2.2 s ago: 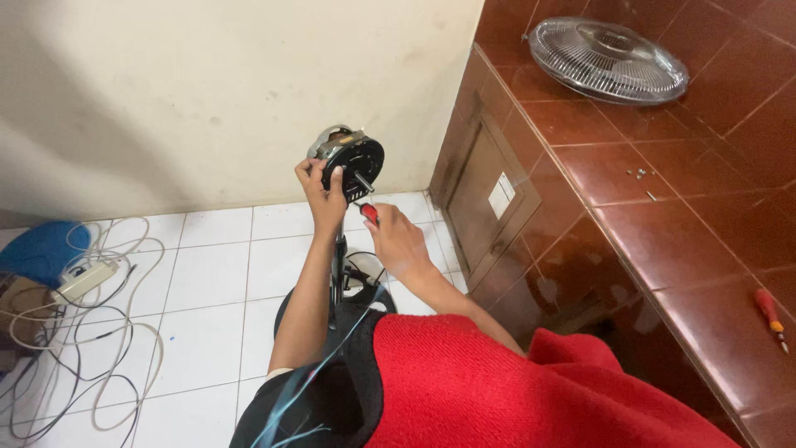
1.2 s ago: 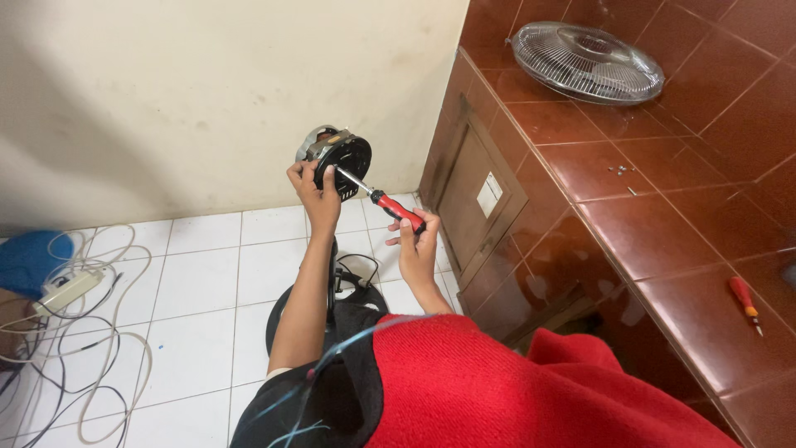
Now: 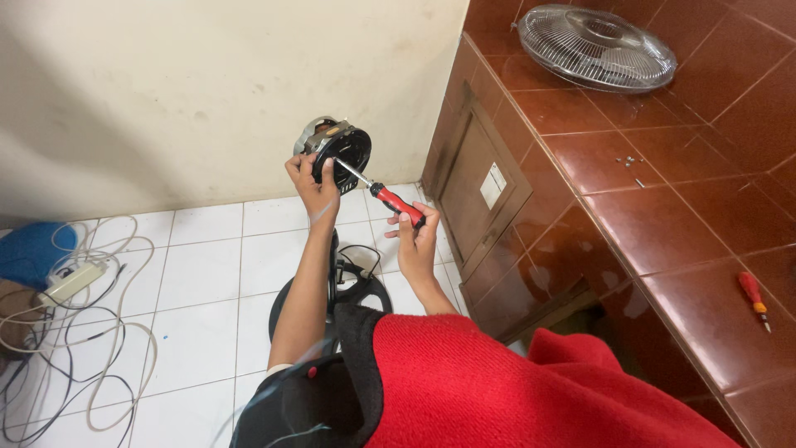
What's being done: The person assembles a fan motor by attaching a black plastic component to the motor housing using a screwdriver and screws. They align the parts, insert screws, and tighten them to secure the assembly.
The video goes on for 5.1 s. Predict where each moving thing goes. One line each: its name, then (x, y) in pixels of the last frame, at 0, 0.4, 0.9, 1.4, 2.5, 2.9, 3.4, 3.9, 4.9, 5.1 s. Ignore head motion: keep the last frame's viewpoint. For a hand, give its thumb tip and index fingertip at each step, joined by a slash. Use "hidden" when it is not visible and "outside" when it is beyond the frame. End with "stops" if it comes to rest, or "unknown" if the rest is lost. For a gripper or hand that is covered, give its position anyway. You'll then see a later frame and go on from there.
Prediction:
red and black screwdriver: (379, 192) (378, 191) (378, 190) (377, 195) (375, 181) (367, 180) (368, 173) (367, 177) stops
fan motor with round black plastic cover: (335, 152) (334, 152) (335, 152) (334, 152) (333, 152) (329, 151) (324, 150) (325, 151) (318, 151) (318, 153)
left hand: (329, 160)/(322, 156) (329, 160)/(323, 156) (327, 159)/(322, 156) (326, 160)/(321, 156) (327, 159)/(321, 156) (324, 157)/(318, 155) (321, 157)/(315, 154) (321, 160)/(316, 156) (313, 162)/(305, 158) (314, 161)/(306, 157)
right hand: (403, 215)/(412, 206) (398, 219)/(409, 206) (399, 221)/(410, 206) (395, 225)/(406, 213) (392, 203)/(407, 185) (381, 203)/(406, 196) (388, 189)/(413, 166) (386, 198)/(407, 190) (392, 183)/(408, 178) (387, 192)/(404, 172)

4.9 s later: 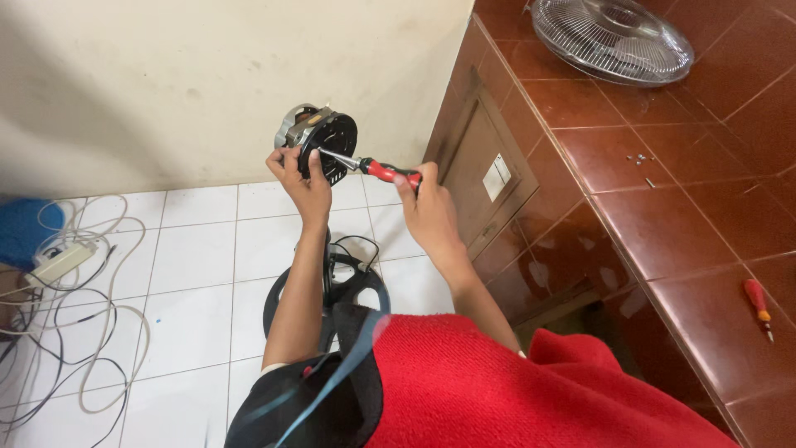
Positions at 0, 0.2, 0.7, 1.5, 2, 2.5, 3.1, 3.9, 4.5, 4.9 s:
red and black screwdriver: (369, 167) (368, 173) (369, 170) (379, 198) (369, 229) (365, 213) (374, 190) (373, 192) (364, 186) (356, 191)
fan motor with round black plastic cover: (320, 142) (319, 144) (319, 145) (319, 148) (319, 151) (319, 135) (327, 137) (316, 133) (313, 130) (308, 128)
left hand: (314, 154)/(305, 149) (315, 153)/(306, 148) (313, 155)/(304, 150) (319, 174)/(312, 173) (320, 177)/(306, 176) (315, 163)/(296, 154) (316, 167)/(292, 117) (321, 169)/(304, 117) (320, 165)/(302, 115) (315, 165)/(297, 117)
right hand: (398, 180)/(415, 175) (392, 190)/(411, 169) (395, 183)/(419, 173) (402, 183)/(414, 177) (391, 248)/(402, 248) (384, 225)/(390, 237) (384, 201)/(395, 205) (375, 202)/(380, 202) (366, 189)/(375, 194) (361, 188)/(366, 203)

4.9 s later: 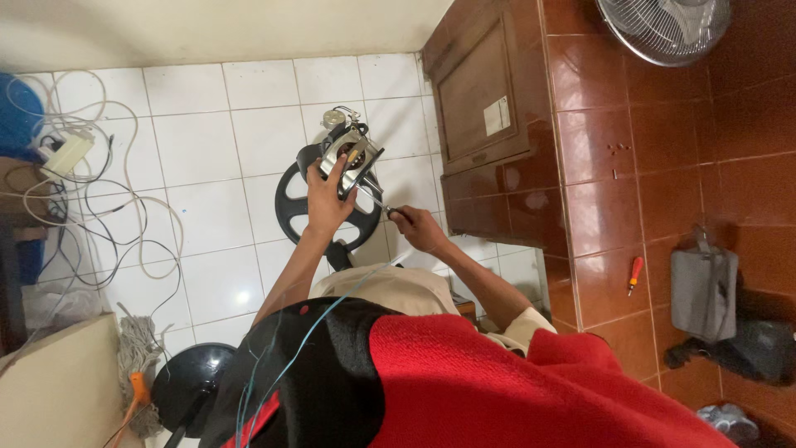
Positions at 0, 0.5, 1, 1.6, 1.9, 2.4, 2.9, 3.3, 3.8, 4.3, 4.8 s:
red and black screwdriver: (388, 212) (389, 210) (402, 223) (533, 230) (572, 219) (586, 209) (586, 202) stops
fan motor with round black plastic cover: (351, 158) (350, 158) (365, 166) stops
left hand: (357, 189)/(344, 154) (355, 189)/(343, 153) (376, 204)/(352, 163) (545, 203)/(541, 187) (583, 199)/(585, 186) (607, 164)/(613, 152) (616, 155)/(616, 154) (615, 154)/(616, 152) (604, 157)/(606, 150) (600, 158)/(599, 154) (626, 152)/(628, 142)
right hand: (393, 214)/(394, 219) (396, 205)/(394, 220) (390, 217)/(384, 226) (539, 203)/(527, 203) (576, 210)/(569, 210) (590, 205)/(580, 206) (591, 199)/(578, 200) stops

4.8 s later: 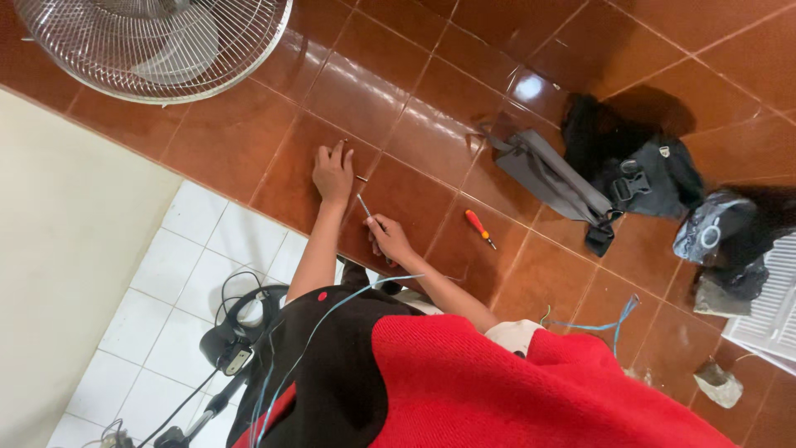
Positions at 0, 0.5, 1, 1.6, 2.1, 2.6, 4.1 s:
red and black screwdriver: (372, 221) (374, 224) (356, 263) (330, 341) outside outside (222, 442)
small metal screw: hidden hidden (327, 247) (301, 333) (256, 442) outside (207, 437)
left hand: (351, 152)/(342, 142) (345, 147)/(340, 142) (326, 251)/(325, 245) (297, 336)/(295, 332) outside/(253, 440) outside (203, 444)/(207, 437)
right hand: (371, 220)/(366, 226) (373, 220)/(367, 227) (352, 264)/(352, 268) (319, 346)/(331, 340) outside outside outside/(234, 436)

